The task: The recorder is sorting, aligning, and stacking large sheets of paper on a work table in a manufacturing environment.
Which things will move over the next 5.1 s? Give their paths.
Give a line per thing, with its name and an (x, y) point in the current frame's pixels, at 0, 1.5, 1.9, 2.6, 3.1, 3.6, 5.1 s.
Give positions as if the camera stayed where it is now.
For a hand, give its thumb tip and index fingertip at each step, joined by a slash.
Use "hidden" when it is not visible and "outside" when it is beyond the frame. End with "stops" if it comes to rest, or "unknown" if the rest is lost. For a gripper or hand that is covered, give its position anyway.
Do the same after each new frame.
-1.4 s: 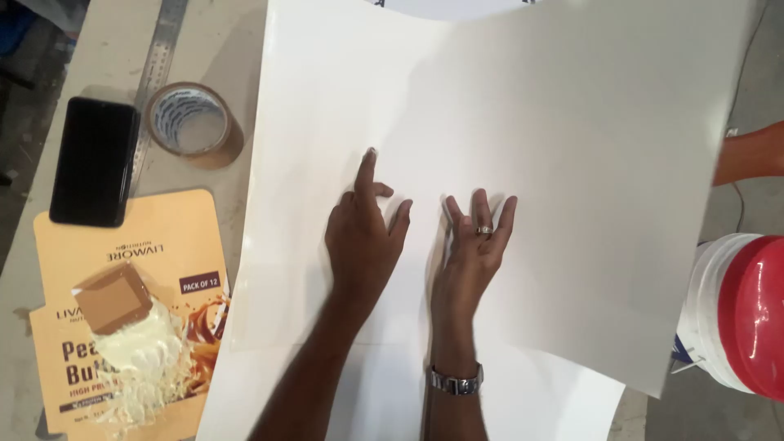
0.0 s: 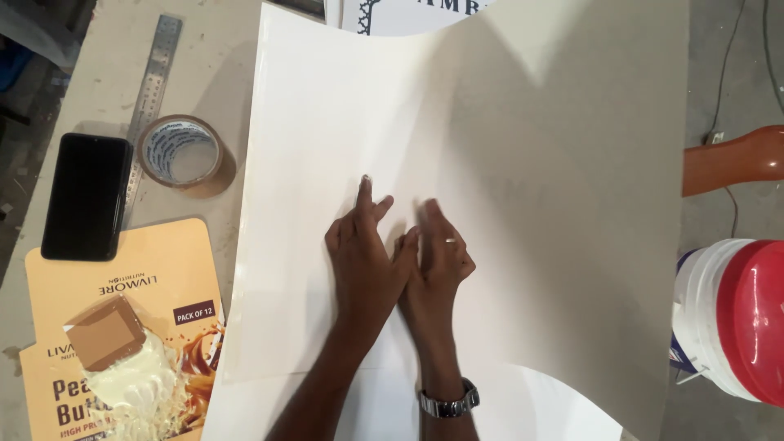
large white paper sheet with printed underside: (447, 202) (430, 211) (425, 209) (441, 207) (422, 213) (427, 211) (429, 213)
left hand: (410, 233)/(365, 182) (420, 236)/(371, 184) (422, 237)/(372, 185) stops
right hand: (410, 238)/(430, 206) (483, 235)/(517, 216) (485, 235)/(513, 212) (476, 235)/(514, 212) (445, 237)/(477, 207) stops

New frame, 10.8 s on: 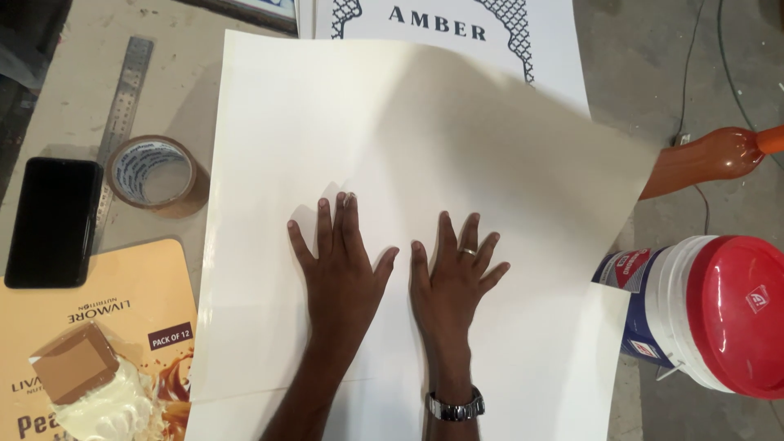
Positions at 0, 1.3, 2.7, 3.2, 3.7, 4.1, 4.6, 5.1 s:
large white paper sheet with printed underside: (398, 220) (401, 221) (389, 218) (382, 218) (403, 220) stops
left hand: (394, 249)/(348, 202) (396, 251)/(349, 203) (382, 251)/(391, 234) (348, 235)/(385, 248) (347, 234)/(378, 245) (356, 236)/(396, 245) (363, 240)/(413, 244) (363, 238)/(408, 245)
right hand: (415, 245)/(447, 216) (417, 247)/(448, 218) (414, 251)/(411, 233) (405, 250)/(400, 232) (427, 243)/(452, 217) (400, 262)/(404, 246) (405, 254)/(405, 247) (407, 257)/(406, 255)

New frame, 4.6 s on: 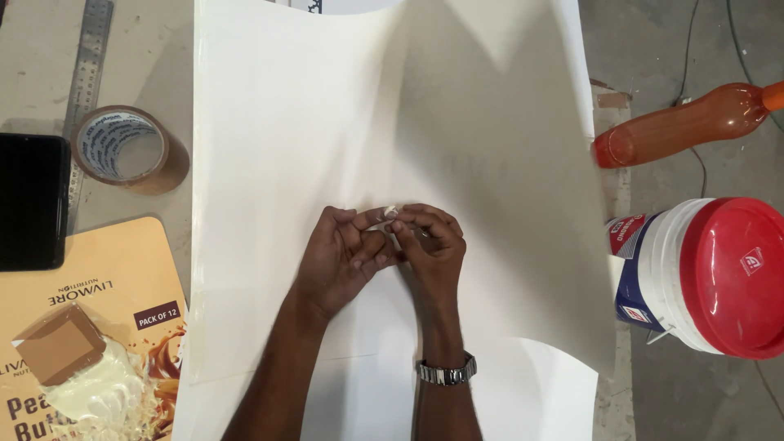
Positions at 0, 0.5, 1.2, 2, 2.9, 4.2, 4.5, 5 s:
large white paper sheet with printed underside: (392, 190) (391, 188) (395, 188) (370, 193) (379, 202) (362, 195) (343, 196) (341, 198)
left hand: (351, 210)/(403, 214) (351, 208)/(398, 215) (384, 232)/(375, 199) (411, 240)/(353, 177) (412, 236)/(352, 186) (410, 246)/(355, 177) stops
right hand: (396, 224)/(396, 217) (398, 228)/(396, 225) (426, 213)/(421, 218) (406, 268)/(423, 239) (321, 257)/(336, 235) (129, 143)/(125, 126) (144, 127)/(133, 137) (163, 143)/(153, 148)

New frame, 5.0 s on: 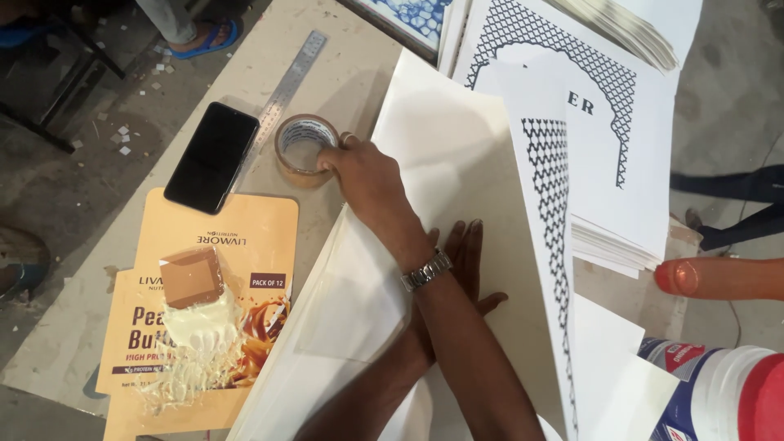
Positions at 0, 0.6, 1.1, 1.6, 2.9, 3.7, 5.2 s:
large white paper sheet with printed underside: (459, 243) (459, 240) (495, 247) (480, 254) (488, 254) (482, 255) (481, 258)
left hand: (507, 296)/(475, 227) (505, 296)/(475, 229) (497, 302)/(465, 231) (490, 293)/(468, 228) (472, 275)/(459, 216) (462, 262)/(440, 206) (464, 263)/(442, 211)
right hand: (335, 163)/(325, 165) (361, 146)/(347, 136) (546, 237)/(546, 239) (540, 261)/(538, 250) (488, 254)/(490, 239) (499, 252)/(533, 242) (496, 250)/(532, 239)

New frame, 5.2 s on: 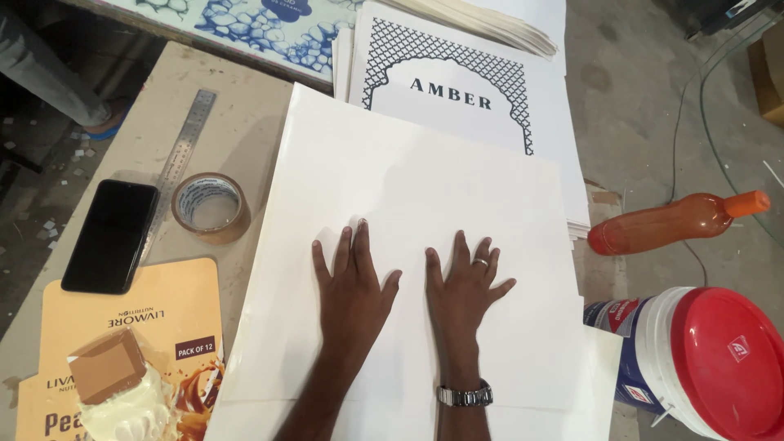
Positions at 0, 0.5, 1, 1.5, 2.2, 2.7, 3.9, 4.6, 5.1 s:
right hand: (430, 253)/(463, 235) (425, 253)/(462, 234) (425, 253)/(462, 234) (426, 254)/(448, 232) (403, 257)/(426, 229) stops

